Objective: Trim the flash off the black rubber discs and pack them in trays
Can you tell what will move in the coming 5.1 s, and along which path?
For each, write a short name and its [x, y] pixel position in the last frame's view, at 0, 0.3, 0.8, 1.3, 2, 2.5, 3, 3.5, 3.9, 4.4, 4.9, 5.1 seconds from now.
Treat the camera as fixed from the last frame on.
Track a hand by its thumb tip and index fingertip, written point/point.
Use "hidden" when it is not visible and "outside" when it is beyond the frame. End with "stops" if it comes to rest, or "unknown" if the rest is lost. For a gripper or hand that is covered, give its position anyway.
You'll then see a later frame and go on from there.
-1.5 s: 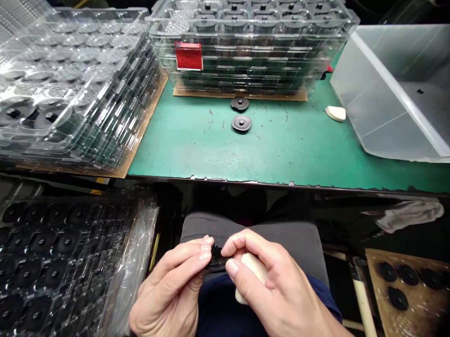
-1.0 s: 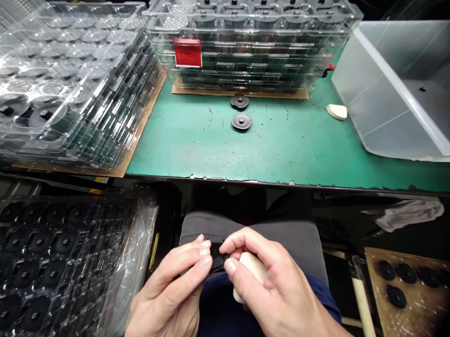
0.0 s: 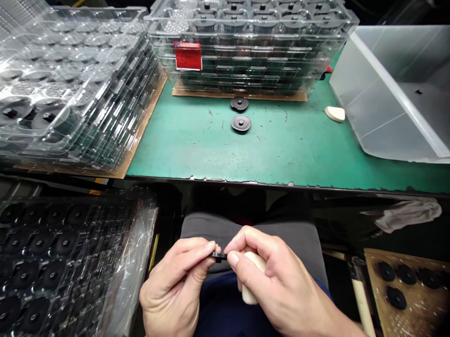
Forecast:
black rubber disc: [219, 256] [220, 259] [220, 259] [217, 256] [218, 257] [217, 255] [215, 254] [214, 256] [214, 256] [205, 250] [219, 260] [219, 265]
cream wedge-shaped pad: [252, 273] [252, 274] [251, 273] [252, 271] [251, 269] [251, 268] [239, 257] [229, 265] [234, 258] [255, 253] [253, 263] [249, 274]
left hand: [210, 260]/[214, 252] [209, 263]/[216, 257] [207, 273]/[218, 268] [204, 262]/[209, 257] [209, 270]/[216, 264] [204, 261]/[210, 255] [205, 259]/[211, 254] [208, 266]/[212, 263] [208, 264]/[213, 262] [200, 253]/[201, 249] [212, 272]/[217, 268] [214, 264]/[217, 252]
right hand: [229, 253]/[231, 270] [230, 255]/[233, 271] [229, 258]/[229, 265] [235, 244]/[231, 259] [226, 256]/[227, 261] [235, 239]/[233, 251] [239, 269]/[232, 248] [239, 269]/[222, 259] [235, 265]/[222, 254] [253, 237]/[246, 241] [216, 278]/[239, 266] [216, 269]/[236, 270]

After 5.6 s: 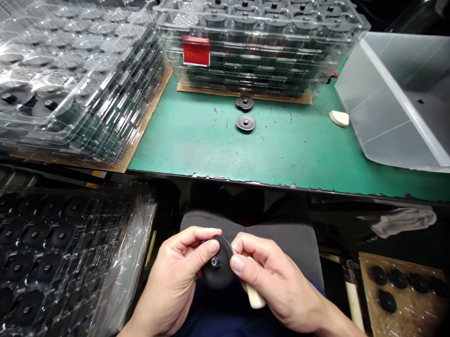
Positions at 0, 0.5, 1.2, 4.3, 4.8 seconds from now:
black rubber disc: [216, 263] [217, 268] [198, 226] hidden hidden
black rubber disc: [245, 124] [245, 124] [245, 124] hidden [244, 223]
cream wedge-shaped pad: [255, 292] [251, 281] [292, 203] hidden [267, 256]
left hand: [221, 241]/[219, 233] [226, 246]/[225, 239] [174, 242]/[190, 232] unknown
right hand: [230, 257]/[242, 275] [234, 244]/[238, 280] [287, 178]/[278, 185] unknown

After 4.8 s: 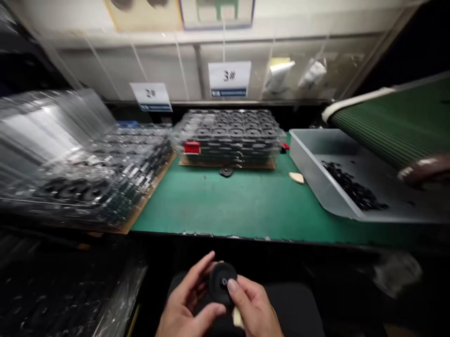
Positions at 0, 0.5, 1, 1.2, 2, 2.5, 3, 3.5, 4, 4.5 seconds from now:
black rubber disc: [224, 283] [231, 305] [224, 298] [223, 299] [208, 295] [207, 303] [194, 295] [196, 298] [197, 296] [196, 295]
cream wedge-shaped pad: [238, 317] [257, 333] outside outside [233, 289] [231, 293] [238, 276] [234, 277] [227, 324] [228, 327]
left hand: [224, 309]/[215, 259] [220, 322]/[225, 268] [217, 316]/[216, 267] [214, 322]/[218, 268] [207, 310]/[205, 266] [199, 308]/[205, 274] [179, 299]/[198, 269] [189, 304]/[196, 269] [191, 302]/[193, 269] [187, 300]/[196, 267]
right hand: [231, 283]/[227, 310] [238, 287]/[241, 322] [236, 288]/[242, 331] [235, 289]/[238, 331] [236, 300]/[227, 295] [235, 295]/[236, 307] [236, 278]/[234, 281] [233, 280]/[230, 281] [230, 295]/[218, 289] [229, 298]/[214, 293]

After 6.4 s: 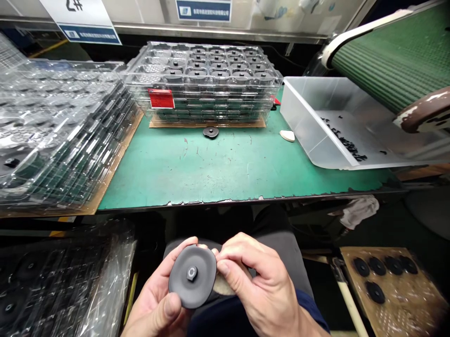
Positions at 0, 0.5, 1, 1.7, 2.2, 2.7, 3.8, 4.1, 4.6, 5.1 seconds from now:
black rubber disc: hidden hidden [194, 276] [194, 272] [198, 279] [190, 268] [186, 267] stops
cream wedge-shaped pad: [224, 284] [225, 284] [225, 282] [225, 281] [228, 280] [226, 284] [223, 300] [221, 307] [231, 266] [223, 251]
right hand: [223, 262]/[214, 269] [222, 262]/[217, 268] [224, 258]/[219, 271] [221, 259]/[219, 271] [224, 255]/[223, 268] [223, 257]/[209, 252] [222, 272]/[210, 258] [222, 274]/[208, 267] [226, 270]/[231, 233] [219, 263]/[213, 251]

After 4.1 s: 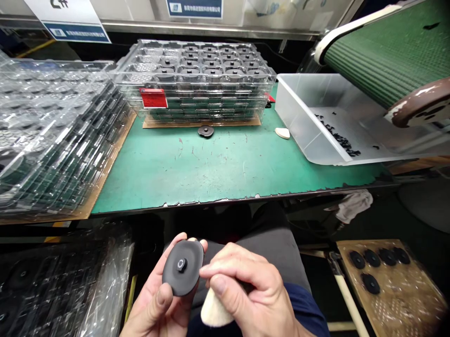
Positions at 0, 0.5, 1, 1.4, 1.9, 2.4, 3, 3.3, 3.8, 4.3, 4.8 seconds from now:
black rubber disc: [183, 267] [182, 266] [185, 265] [183, 265] [182, 263] [181, 262] [182, 260] [180, 256] [172, 251] [180, 260] [184, 260]
cream wedge-shaped pad: [216, 308] [226, 266] [218, 252] [212, 265] [211, 262] [212, 254] [217, 233] [212, 252] [206, 303] [216, 271] [215, 273]
left hand: [163, 275]/[181, 236] [167, 274]/[186, 237] [173, 273]/[188, 238] [171, 277]/[185, 238] [167, 272]/[183, 236] [163, 271]/[181, 234] [165, 272]/[182, 233] [171, 266]/[175, 229] [167, 259]/[167, 226] [165, 266]/[183, 232] [170, 268]/[183, 233]
right hand: [217, 275]/[202, 268] [220, 270]/[226, 233] [214, 263]/[207, 252] [212, 263]/[204, 256] [207, 264]/[198, 258] [208, 256]/[198, 258] [212, 235]/[206, 228] [209, 260]/[198, 224] [200, 307]/[191, 296] [216, 267]/[206, 254] [217, 269]/[199, 248]

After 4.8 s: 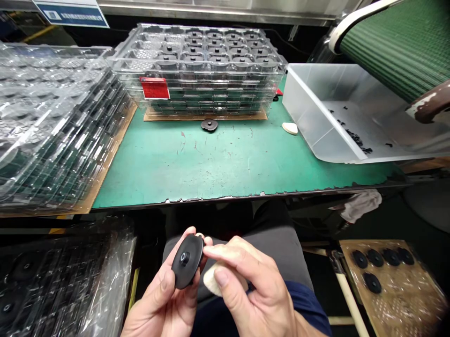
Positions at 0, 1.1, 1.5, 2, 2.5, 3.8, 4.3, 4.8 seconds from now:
black rubber disc: [187, 260] [189, 261] [190, 263] [190, 262] [192, 262] [188, 258] [196, 263] [198, 264]
cream wedge-shaped pad: [221, 278] [224, 262] [221, 270] [221, 268] [225, 256] [236, 236] hidden hidden
left hand: [172, 268]/[186, 232] [162, 262]/[198, 242] [162, 263]/[197, 242] [166, 264]/[196, 242] [170, 265]/[195, 243] [161, 257]/[201, 242] [178, 263]/[199, 251] [181, 261]/[199, 249]
right hand: [223, 273]/[204, 251] [231, 263]/[218, 252] [225, 266]/[215, 258] [228, 265]/[216, 257] [228, 260]/[216, 255] [237, 241]/[230, 218] [227, 262]/[211, 259] [226, 262]/[212, 262]

